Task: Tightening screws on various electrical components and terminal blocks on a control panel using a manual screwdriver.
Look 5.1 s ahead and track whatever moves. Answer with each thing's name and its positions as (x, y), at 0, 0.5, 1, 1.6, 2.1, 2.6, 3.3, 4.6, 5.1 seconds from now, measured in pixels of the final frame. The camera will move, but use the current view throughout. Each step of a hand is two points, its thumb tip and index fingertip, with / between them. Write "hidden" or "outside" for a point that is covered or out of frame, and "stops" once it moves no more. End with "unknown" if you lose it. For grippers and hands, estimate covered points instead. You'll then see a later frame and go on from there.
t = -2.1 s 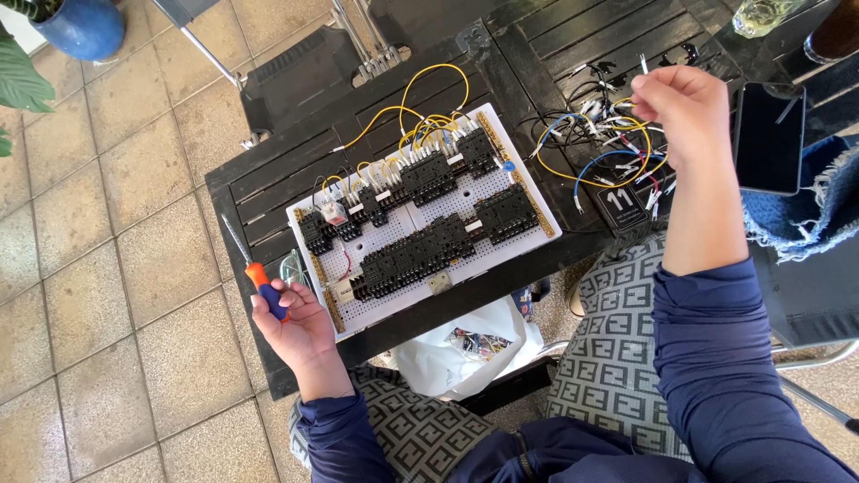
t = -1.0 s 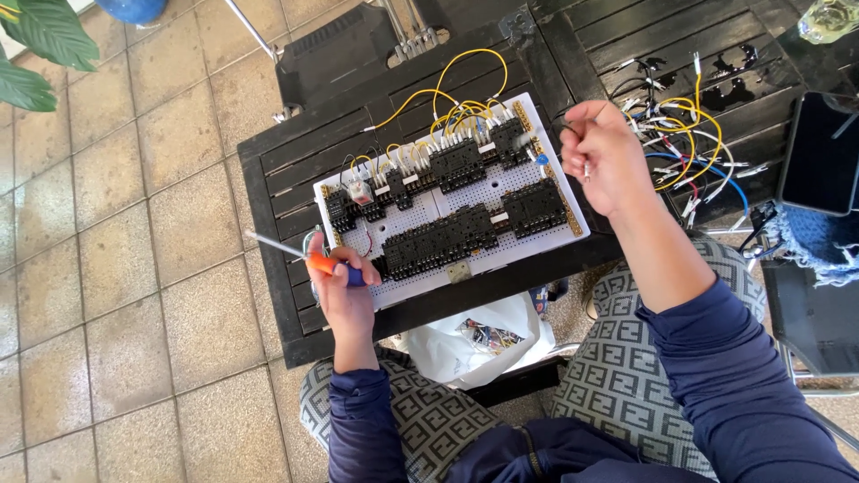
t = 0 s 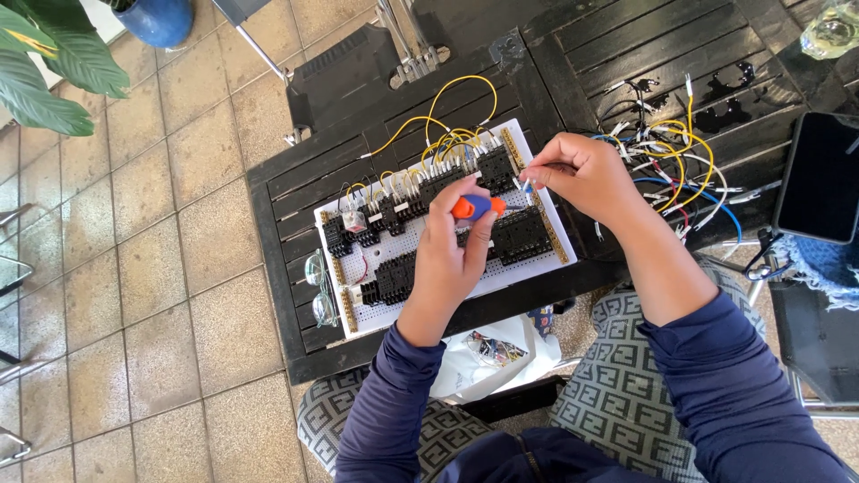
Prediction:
orange and blue screwdriver: (486, 207) (507, 196) hidden hidden hidden hidden (495, 206) (456, 289) (462, 292)
left hand: (489, 215)/(469, 179) (510, 205)/(508, 160) (538, 203)/(543, 153) (553, 198)/(527, 188) (532, 197)/(549, 148) (559, 213)/(551, 151) (511, 203)/(497, 187) (431, 290)/(430, 290) (438, 292)/(437, 292)
right hand: (528, 172)/(528, 165) (515, 178)/(515, 174) (535, 169)/(532, 177) (537, 183)/(524, 184) (526, 188)/(528, 183) (531, 189)/(535, 190) (525, 191)/(518, 185) (519, 194)/(516, 189) (517, 198)/(513, 193)

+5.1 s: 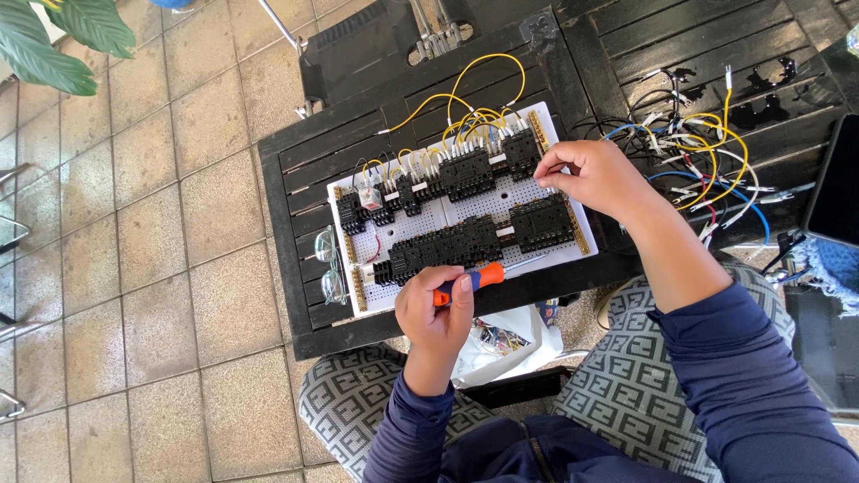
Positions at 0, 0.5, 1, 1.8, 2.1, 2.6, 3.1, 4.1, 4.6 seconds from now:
orange and blue screwdriver: (486, 276) (491, 282) (494, 284) (497, 288) (498, 290) (505, 291) (508, 286) (533, 189) (543, 186)
left hand: (462, 274)/(460, 275) (469, 280)/(467, 280) (471, 282)/(468, 282) (477, 286)/(473, 284) (475, 288)/(474, 286) (487, 288)/(483, 285) (492, 287)/(484, 280) (557, 186)/(546, 158) (558, 186)/(559, 156)

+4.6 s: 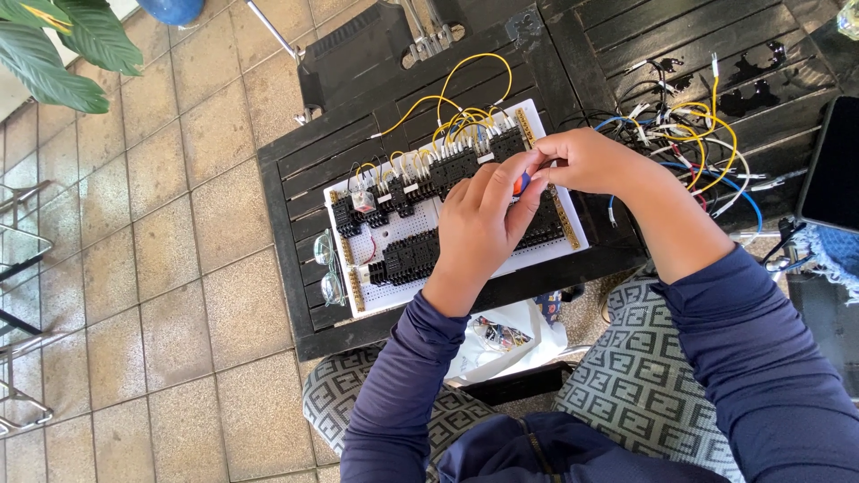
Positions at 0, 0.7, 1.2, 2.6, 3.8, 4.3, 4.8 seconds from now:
left hand: (537, 181)/(534, 152) (546, 189)/(576, 102) (570, 166)/(573, 94) (555, 168)/(569, 140) (564, 196)/(560, 133) (537, 183)/(549, 127) (536, 183)/(555, 150)
right hand: (538, 174)/(530, 175) (553, 174)/(556, 174) (538, 170)/(554, 178) (543, 176)/(555, 178) (542, 179)/(578, 174) (535, 183)/(527, 174) (541, 180)/(539, 178)

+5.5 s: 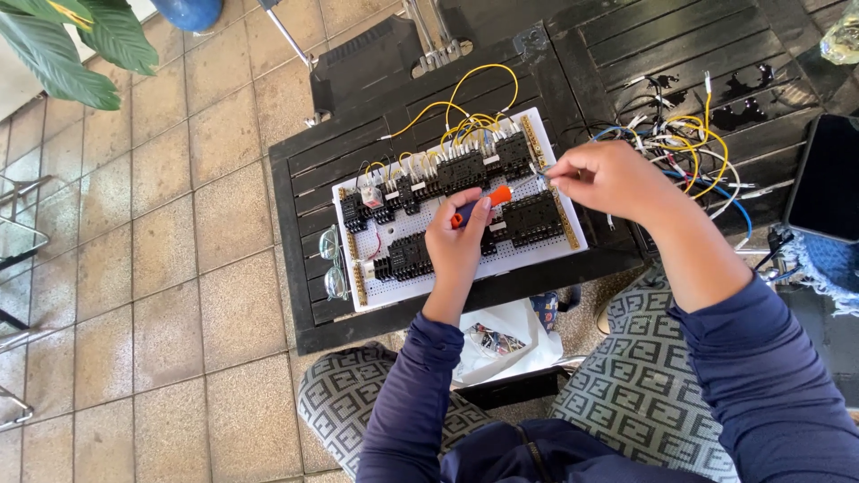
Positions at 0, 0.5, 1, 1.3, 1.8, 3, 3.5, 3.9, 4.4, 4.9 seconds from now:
orange and blue screwdriver: (495, 199) (496, 205) (503, 199) (502, 203) (512, 207) (507, 205) (508, 206) (511, 211) (510, 209) (526, 197)
short black wire with white ferrules: (552, 180) (550, 195) (554, 193) (555, 189) (541, 195) (554, 190) (549, 193) (556, 195) (552, 192) (549, 185)
left hand: (486, 202)/(478, 193) (478, 201)/(478, 200) (521, 204)/(512, 187) (520, 208)/(515, 189) (528, 210)/(525, 192) (526, 209)/(519, 190) (525, 208)/(519, 191) (527, 212)/(522, 195) (526, 210)/(520, 195) (508, 200)/(516, 195)
right hand: (558, 181)/(551, 185) (557, 210)/(550, 204) (565, 203)/(556, 196) (570, 197)/(562, 181) (551, 190)/(543, 192) (554, 195)/(553, 183) (558, 190)/(553, 188) (553, 204)/(551, 191) (551, 201)/(546, 173) (550, 199)/(543, 166)

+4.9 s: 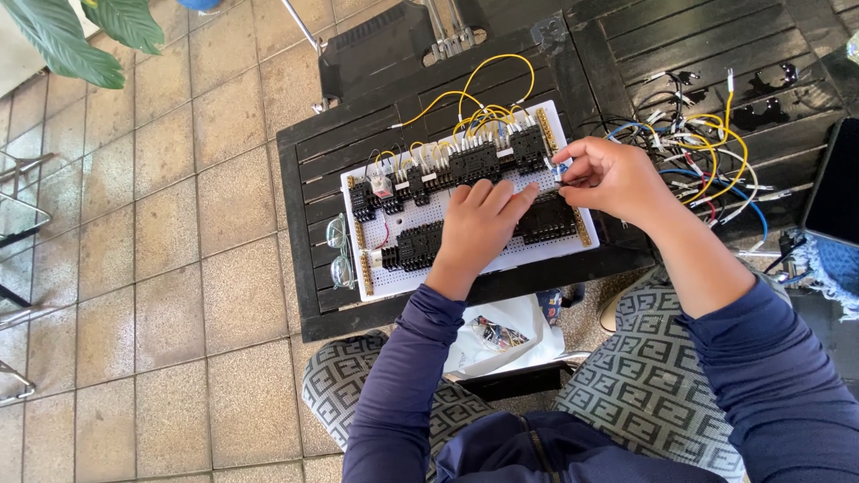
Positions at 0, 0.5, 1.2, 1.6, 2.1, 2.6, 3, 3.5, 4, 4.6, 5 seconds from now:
orange and blue screwdriver: (540, 193) (476, 195) (493, 172) (506, 169) hidden hidden hidden hidden hidden hidden hidden
left hand: (521, 196)/(529, 191) (475, 192)/(479, 180) (492, 184)/(482, 171) (499, 180)/(496, 165) (528, 138)/(534, 143) (523, 137)/(531, 138) (528, 147)/(540, 150) (550, 132)/(577, 124) (538, 154)/(556, 117) (537, 156)/(554, 107) (556, 141)/(563, 103)
right hand: (563, 196)/(557, 162) (563, 174)/(561, 143) (556, 180)/(553, 165) (554, 167)/(558, 155) (551, 181)/(558, 174) (545, 182)/(548, 184) (550, 180)/(555, 188) (549, 180)/(556, 182) (547, 172)/(550, 184) (546, 172)/(552, 184) (552, 173)/(552, 196)

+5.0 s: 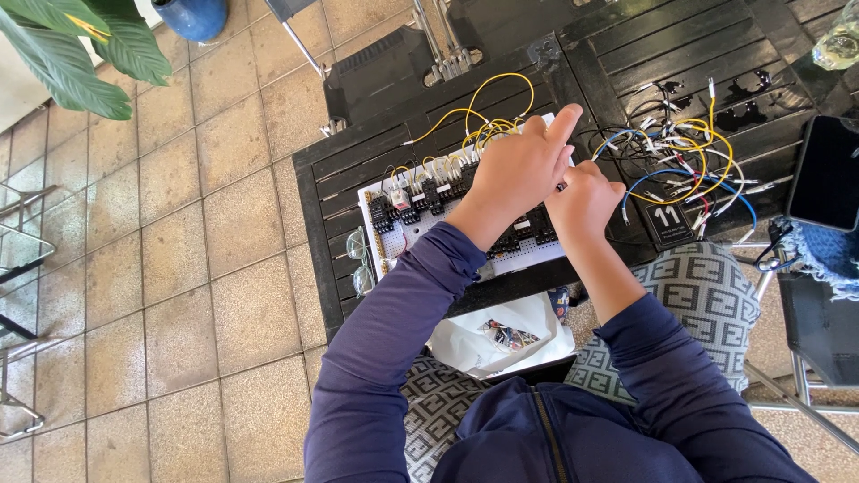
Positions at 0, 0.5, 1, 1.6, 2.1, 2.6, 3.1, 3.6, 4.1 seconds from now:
left hand: (565, 147)/(570, 114) (563, 148)/(566, 115) (563, 153)/(573, 118) (560, 155)/(566, 127) (559, 158)/(568, 132) (561, 154)/(558, 111) (554, 152)/(558, 109) (545, 149)/(552, 111) (549, 154)/(555, 117)

